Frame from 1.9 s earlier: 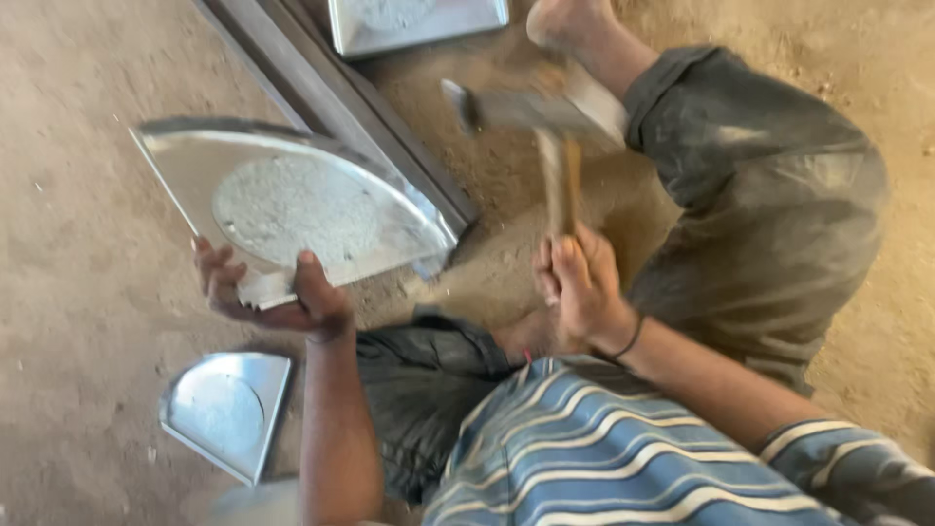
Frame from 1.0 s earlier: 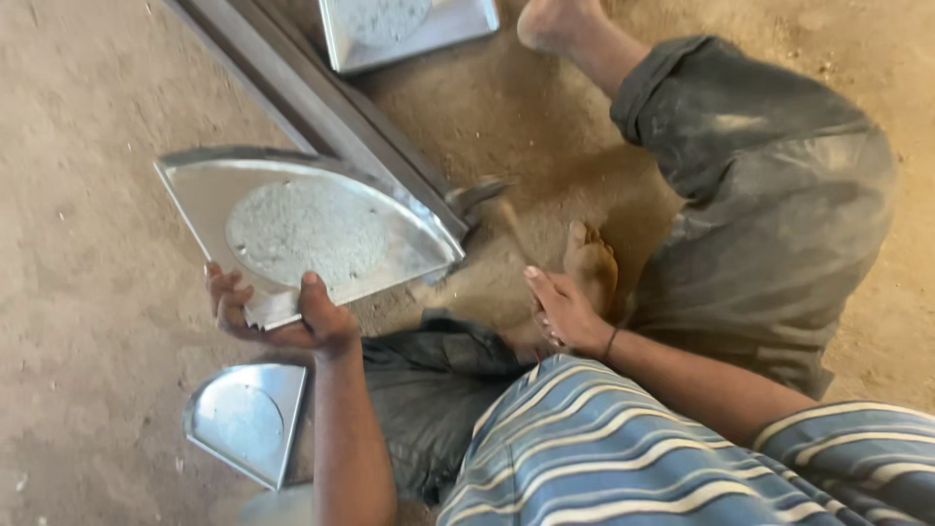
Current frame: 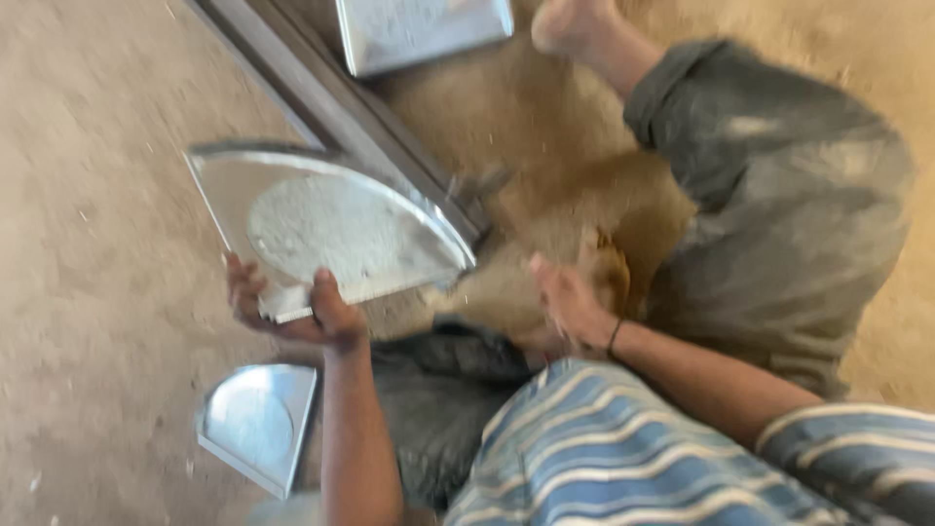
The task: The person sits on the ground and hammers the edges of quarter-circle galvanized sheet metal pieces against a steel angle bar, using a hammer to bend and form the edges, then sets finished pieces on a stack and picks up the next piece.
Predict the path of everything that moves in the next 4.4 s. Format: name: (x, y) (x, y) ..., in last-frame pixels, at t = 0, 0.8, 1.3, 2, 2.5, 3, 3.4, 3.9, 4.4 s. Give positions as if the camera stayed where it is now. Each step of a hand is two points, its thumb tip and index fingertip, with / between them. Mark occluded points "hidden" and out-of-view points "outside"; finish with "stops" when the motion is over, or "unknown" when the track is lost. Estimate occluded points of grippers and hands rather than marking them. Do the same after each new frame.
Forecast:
quarter-circle sheet metal tray: (317, 228) (333, 233) (331, 233) (339, 239) (338, 238) (347, 246) stops
wooden-handled hammer: (510, 222) (520, 178) (510, 224) (510, 189) (502, 238) (532, 168) (542, 180) (530, 208) (491, 223)
left hand: (318, 274)/(260, 275) (324, 281)/(270, 280) (322, 289)/(263, 290) (318, 283)/(260, 278) (318, 293)/(260, 288) (323, 300)/(261, 282) (320, 296)/(264, 284) stops
right hand: (541, 252)/(543, 284) (544, 231)/(547, 260) (534, 260)/(544, 291) (534, 235)/(546, 267) (539, 247)/(543, 279) (550, 243)/(547, 265) (548, 236)/(549, 269) (543, 257)/(549, 295) (522, 249)/(527, 255)

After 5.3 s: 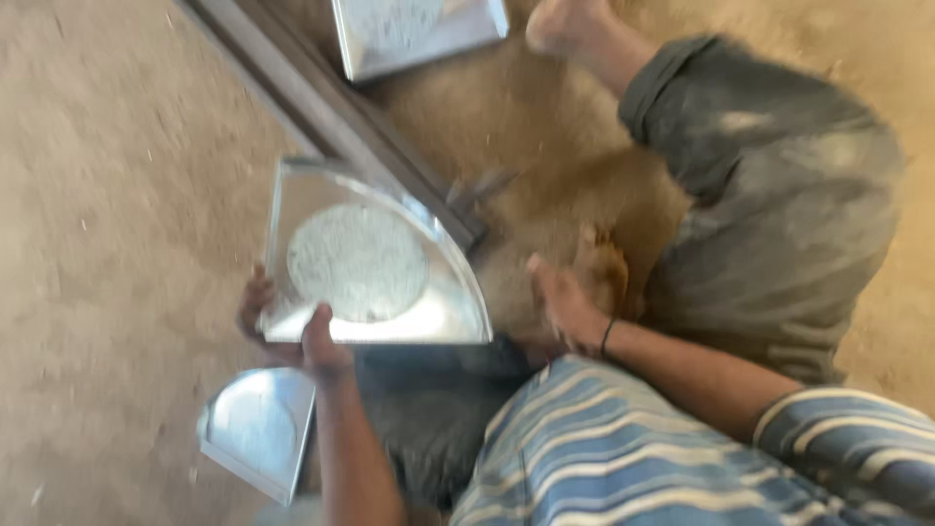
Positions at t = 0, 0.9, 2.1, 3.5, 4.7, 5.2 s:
quarter-circle sheet metal tray: (358, 263) (363, 270) (368, 279) (372, 288) (364, 281) (352, 268)
wooden-handled hammer: (507, 226) (538, 183) (504, 180) (519, 219) (501, 238) (527, 204)
left hand: (320, 308)/(262, 286) (321, 319)/(269, 293) (320, 325)/(271, 300) (321, 329)/(275, 300) (322, 330)/(275, 314) (316, 320)/(269, 312)

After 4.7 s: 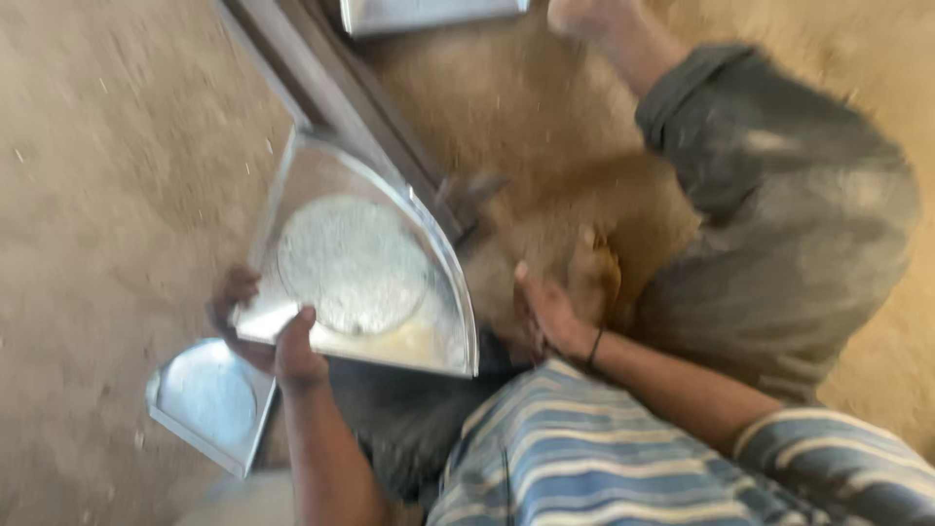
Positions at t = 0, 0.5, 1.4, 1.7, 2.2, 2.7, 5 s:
quarter-circle sheet metal tray: (351, 263) (339, 248) (312, 222) (296, 217) (283, 213) (270, 210) hidden
wooden-handled hammer: (497, 229) (528, 197) (528, 195) (515, 200) (489, 227) (524, 195) (526, 229)
left hand: (300, 313)/(249, 291) (294, 302)/(243, 290) (293, 285)/(237, 288) (289, 284)/(231, 293) (293, 287)/(242, 301) (288, 272)/(232, 286) unknown
right hand: (530, 258)/(537, 302) (536, 255)/(534, 296) (537, 253)/(534, 298) (528, 256)/(525, 299) (513, 260)/(521, 302) (538, 232)/(531, 268) (482, 257)/(496, 271)

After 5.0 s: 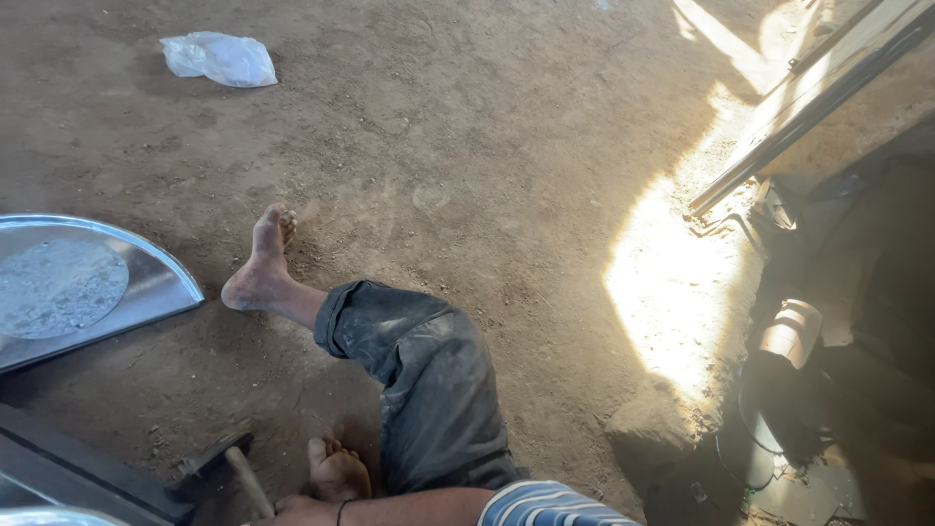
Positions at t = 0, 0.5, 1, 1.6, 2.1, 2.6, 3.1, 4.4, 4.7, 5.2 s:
wooden-handled hammer: (248, 479) (248, 474) (251, 478) (247, 494) (245, 498) (200, 497) (197, 451) (207, 440) (194, 464) (201, 515)
right hand: outside outside (233, 521)/(249, 495) outside outside/(242, 484) outside/(272, 523) (255, 497)/(271, 516) (265, 500)/outside (252, 505)/outside (259, 521)/outside

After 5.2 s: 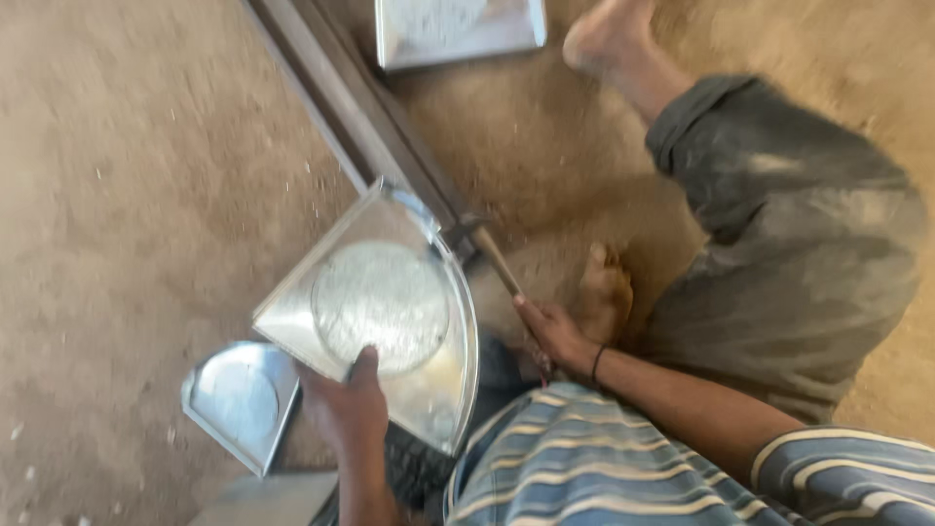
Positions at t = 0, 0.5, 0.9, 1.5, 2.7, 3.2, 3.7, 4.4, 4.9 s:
quarter-circle sheet metal tray: (380, 310) (380, 320) (381, 321) (379, 319) (380, 340) (380, 347) (380, 350) (379, 348) (379, 357)
wooden-handled hammer: (495, 260) (533, 200) (544, 204) (531, 238) (509, 239) (490, 264) (510, 213) (518, 257) (484, 262)
left hand: (372, 351)/(298, 350) (372, 363)/(304, 352) (372, 362)/(300, 354) (369, 360)/(291, 354) (366, 382)/(297, 366) (365, 383)/(295, 359) (363, 389)/(300, 367) (361, 391)/(292, 366) (356, 398)/(303, 373)
right hand: (532, 288)/(541, 325) (549, 280)/(545, 306) (543, 269)/(544, 302) (535, 287)/(536, 320) (528, 297)/(534, 330) (517, 307)/(524, 335) (535, 278)/(537, 306) (533, 301)/(537, 337) (515, 296)/(528, 310)

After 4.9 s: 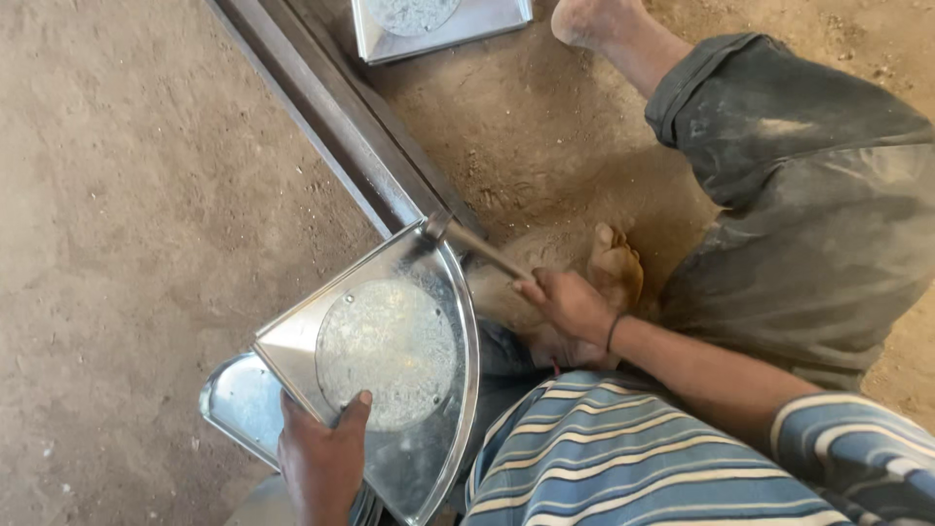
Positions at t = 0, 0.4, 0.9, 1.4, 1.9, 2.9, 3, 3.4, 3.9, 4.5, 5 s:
quarter-circle sheet metal tray: (386, 357) (383, 359) (382, 363) (382, 368) (374, 363) (380, 317) (380, 317) (376, 325) (391, 345) (376, 357) (375, 357)
wooden-handled hammer: (485, 251) (511, 241) (512, 249) (500, 245) (510, 236) (486, 205) (492, 212) (523, 200) (512, 212) (515, 218) (501, 220)
left hand: (366, 399)/(310, 379) (361, 404)/(303, 383) (359, 404)/(304, 378) (361, 409)/(304, 383) (338, 394)/(309, 375) (334, 310)/(330, 327) (334, 310)/(329, 324) (336, 328)/(334, 328) (368, 377)/(351, 370) (351, 383)/(299, 389) (353, 387)/(298, 392)
right hand: (519, 284)/(534, 296) (535, 291)/(542, 320) (531, 284)/(539, 306) (532, 287)/(542, 322) (533, 288)/(550, 308) (506, 243)/(536, 238) (502, 246)/(527, 238) (542, 261)/(564, 271) (539, 272)/(554, 269) (527, 268)/(532, 295) (516, 271)/(520, 295)

